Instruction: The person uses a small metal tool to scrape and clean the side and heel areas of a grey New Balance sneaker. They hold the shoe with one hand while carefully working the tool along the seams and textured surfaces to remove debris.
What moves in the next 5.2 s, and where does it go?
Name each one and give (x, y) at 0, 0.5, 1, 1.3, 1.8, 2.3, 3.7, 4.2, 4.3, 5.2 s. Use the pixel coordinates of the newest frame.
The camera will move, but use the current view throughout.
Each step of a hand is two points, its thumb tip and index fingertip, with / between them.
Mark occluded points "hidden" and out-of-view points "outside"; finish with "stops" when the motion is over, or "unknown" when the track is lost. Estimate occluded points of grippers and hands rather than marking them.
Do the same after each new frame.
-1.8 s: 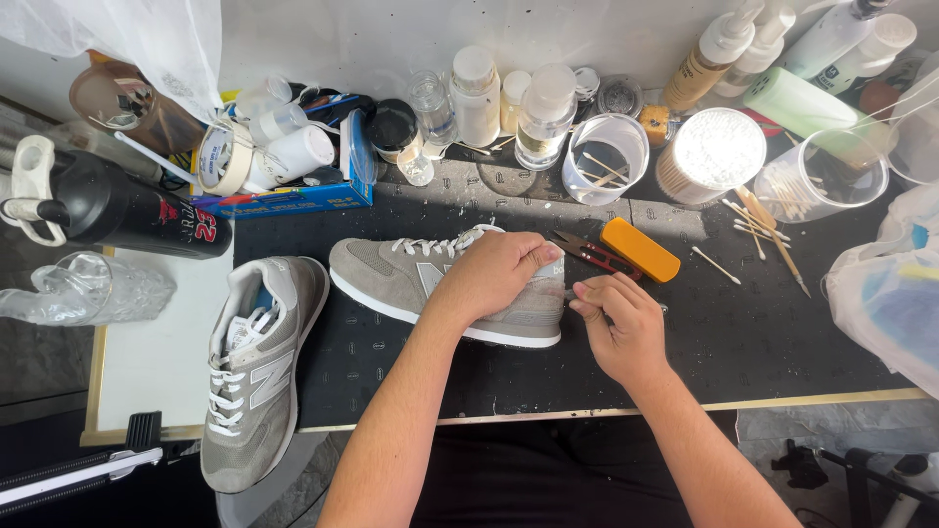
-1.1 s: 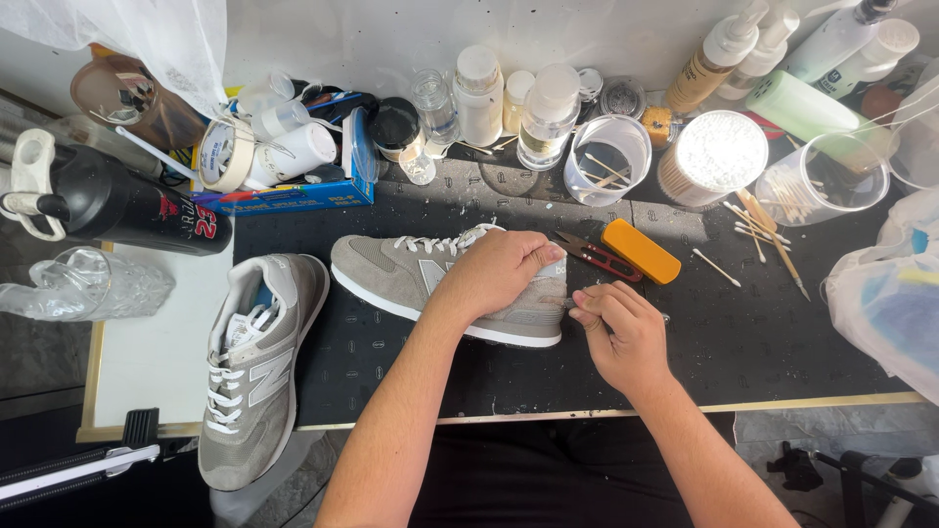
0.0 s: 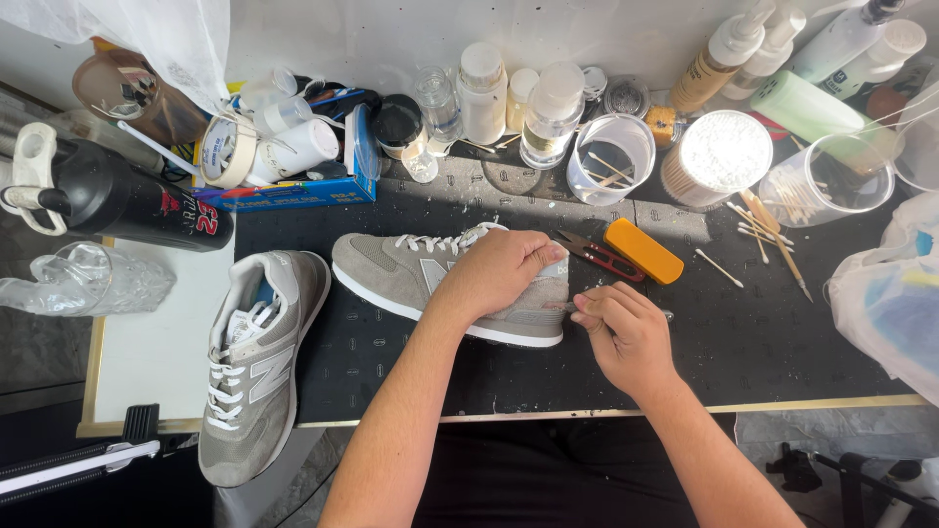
grey New Balance sneaker: (439, 283) (439, 282) (438, 283) (439, 285) (456, 329) (565, 431) (580, 456) stops
slim grey metal utility knife: (613, 309) (611, 303) (611, 305) (609, 299) (607, 335) (590, 286) (690, 425) (664, 454) (667, 454) (673, 464)
left hand: (564, 252)/(551, 260) (563, 251)/(548, 264) (563, 253)/(550, 262) (564, 253)/(550, 263) (521, 281)/(514, 272) (502, 373)/(502, 327) (568, 424)/(535, 340) stops
right hand: (572, 311)/(586, 309) (570, 305)/(578, 300) (571, 311)/(581, 304) (586, 303)/(591, 290) (612, 310)/(604, 298) (589, 299)/(578, 299) (664, 403)/(635, 401) (603, 424)/(601, 398) (603, 426)/(596, 400) (608, 432)/(600, 413)

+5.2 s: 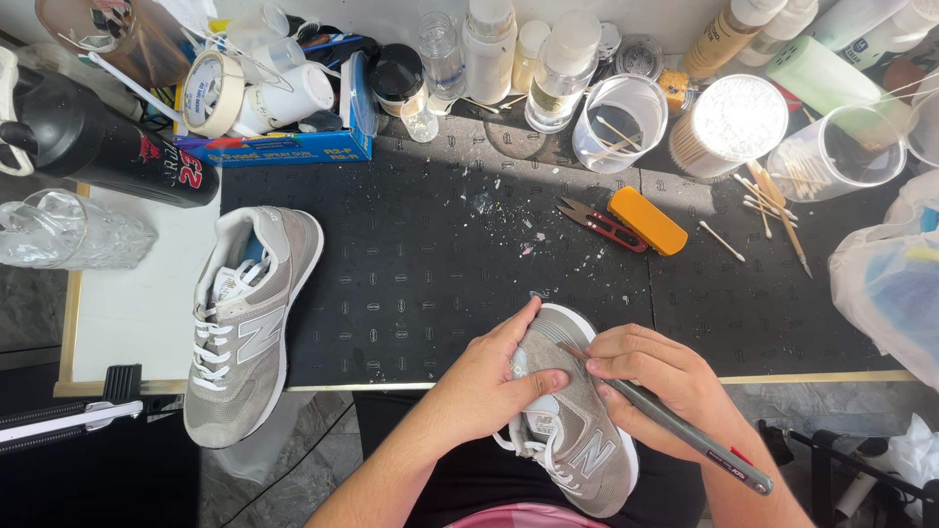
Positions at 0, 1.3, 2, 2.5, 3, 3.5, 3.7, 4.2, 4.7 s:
grey New Balance sneaker: (577, 411) (565, 412) (578, 410) (535, 416) (520, 385) (442, 231) (447, 230) (453, 220) (454, 220)
slim grey metal utility knife: (669, 418) (649, 391) (647, 357) (581, 347) (620, 325) (660, 306) (639, 307) (635, 269) (607, 258)
left hand: (567, 378)/(538, 300) (552, 348)/(518, 317) (557, 401)/(524, 336) (493, 344)/(474, 319) (513, 364)/(498, 306) (514, 273)/(537, 251) (568, 279)/(543, 248) (571, 227)/(562, 228) (564, 232)/(555, 238)
right hand: (604, 388)/(598, 368) (600, 362)/(602, 337) (599, 326)/(610, 311) (531, 359)/(535, 317) (563, 329)/(588, 283) (641, 272)/(647, 257) (661, 281)/(652, 254) (617, 274)/(612, 254) (576, 256)/(583, 243)

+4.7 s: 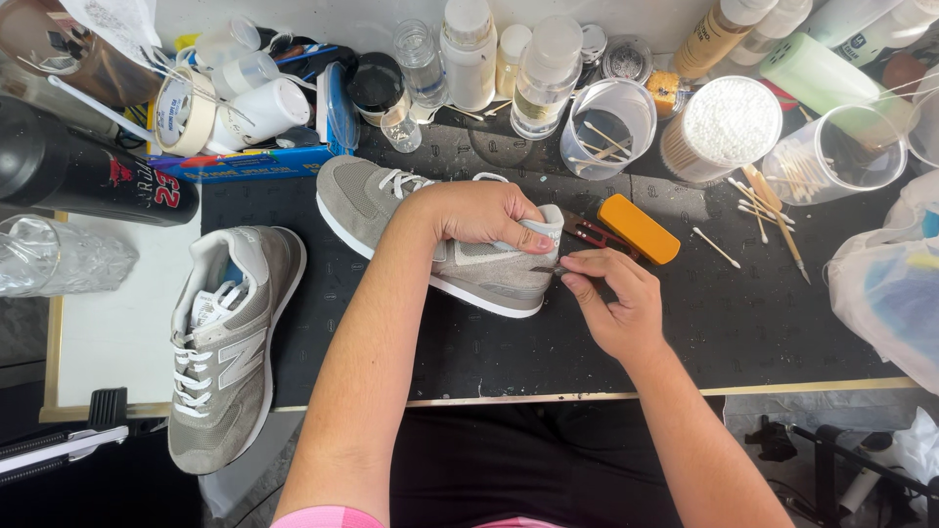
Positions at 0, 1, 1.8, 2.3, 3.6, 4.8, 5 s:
right hand: (563, 277)/(569, 264) (562, 276)/(568, 269) (556, 284)/(563, 278) (565, 285)/(570, 276) (542, 295)/(562, 287) (566, 278)/(579, 264) (559, 279)/(570, 266)

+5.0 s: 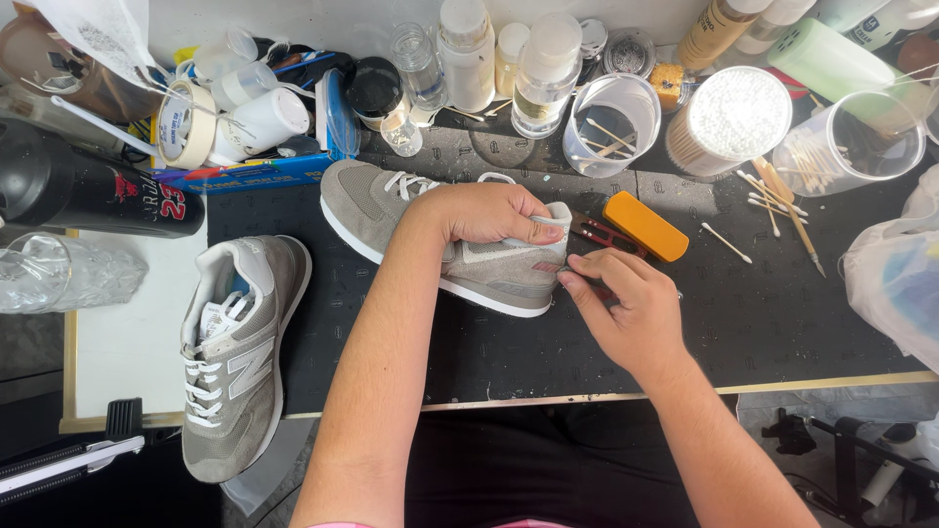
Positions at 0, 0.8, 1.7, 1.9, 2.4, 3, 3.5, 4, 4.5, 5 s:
slim grey metal utility knife: (605, 282) (593, 290) (589, 290) (589, 295) (598, 286) (604, 274) (613, 263) (610, 260) (620, 255) (621, 258)
right hand: (564, 279)/(575, 265) (557, 279)/(567, 272) (552, 277)/(562, 271) (549, 285)/(559, 280) (552, 283)/(563, 275) (552, 281)/(560, 273) (560, 280)/(564, 268) (558, 277)/(566, 265) (567, 276)/(573, 266) (573, 276)/(578, 262)

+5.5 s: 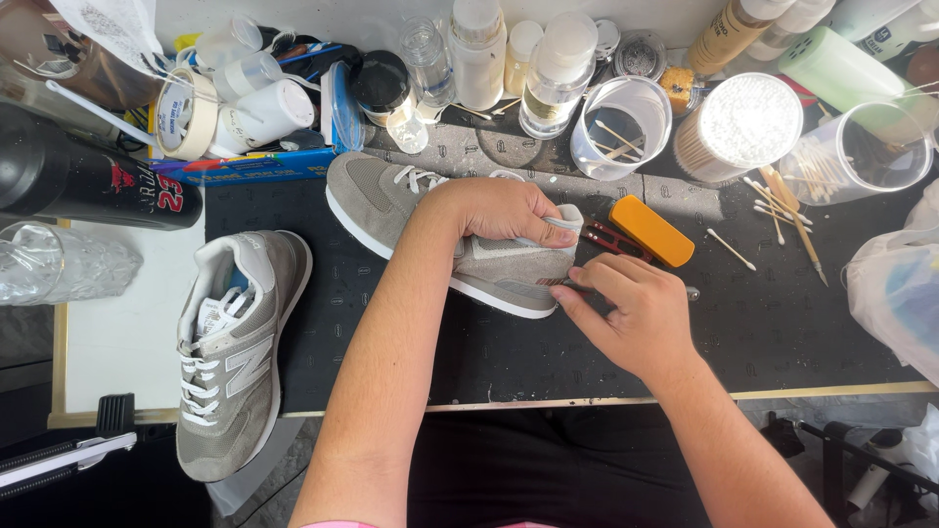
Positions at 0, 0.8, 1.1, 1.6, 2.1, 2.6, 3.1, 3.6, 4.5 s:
slim grey metal utility knife: (616, 287) (612, 284) (617, 282) (606, 286) (612, 283) (636, 257) (649, 220) (646, 209) (652, 225)
right hand: (556, 292)/(578, 281) (552, 283)/(584, 280) (542, 288)/(581, 282) (542, 286)/(585, 286) (550, 281)/(587, 281) (555, 284)/(572, 275) (576, 278)/(557, 275) (581, 275)/(553, 271) (595, 277)/(567, 273)

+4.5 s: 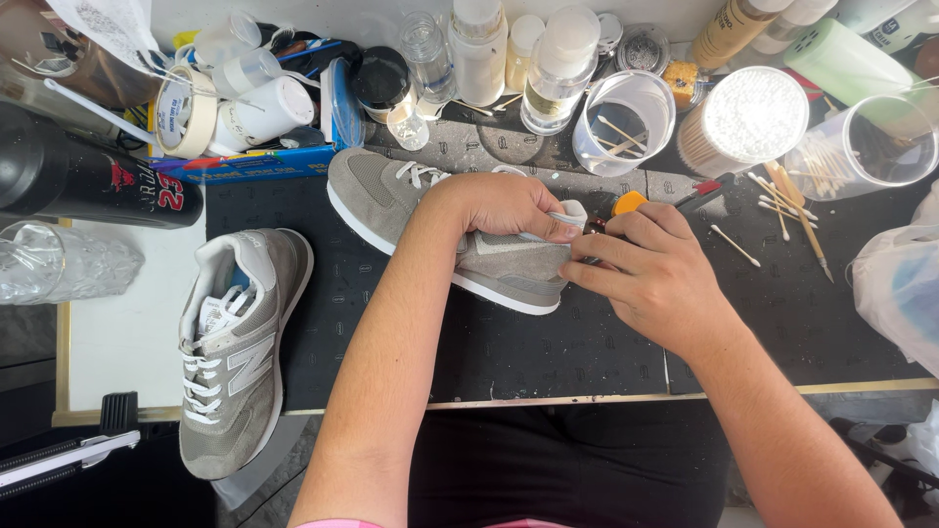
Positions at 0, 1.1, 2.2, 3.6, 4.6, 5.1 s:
slim grey metal utility knife: (657, 220) (651, 287) (626, 283) (631, 278) (625, 281) (627, 274)
left hand: (577, 243)/(570, 240) (560, 319)/(550, 267) (551, 276)/(537, 252) stops
right hand: (599, 273)/(571, 269) (643, 291)/(648, 256) (575, 304)/(568, 296) stops

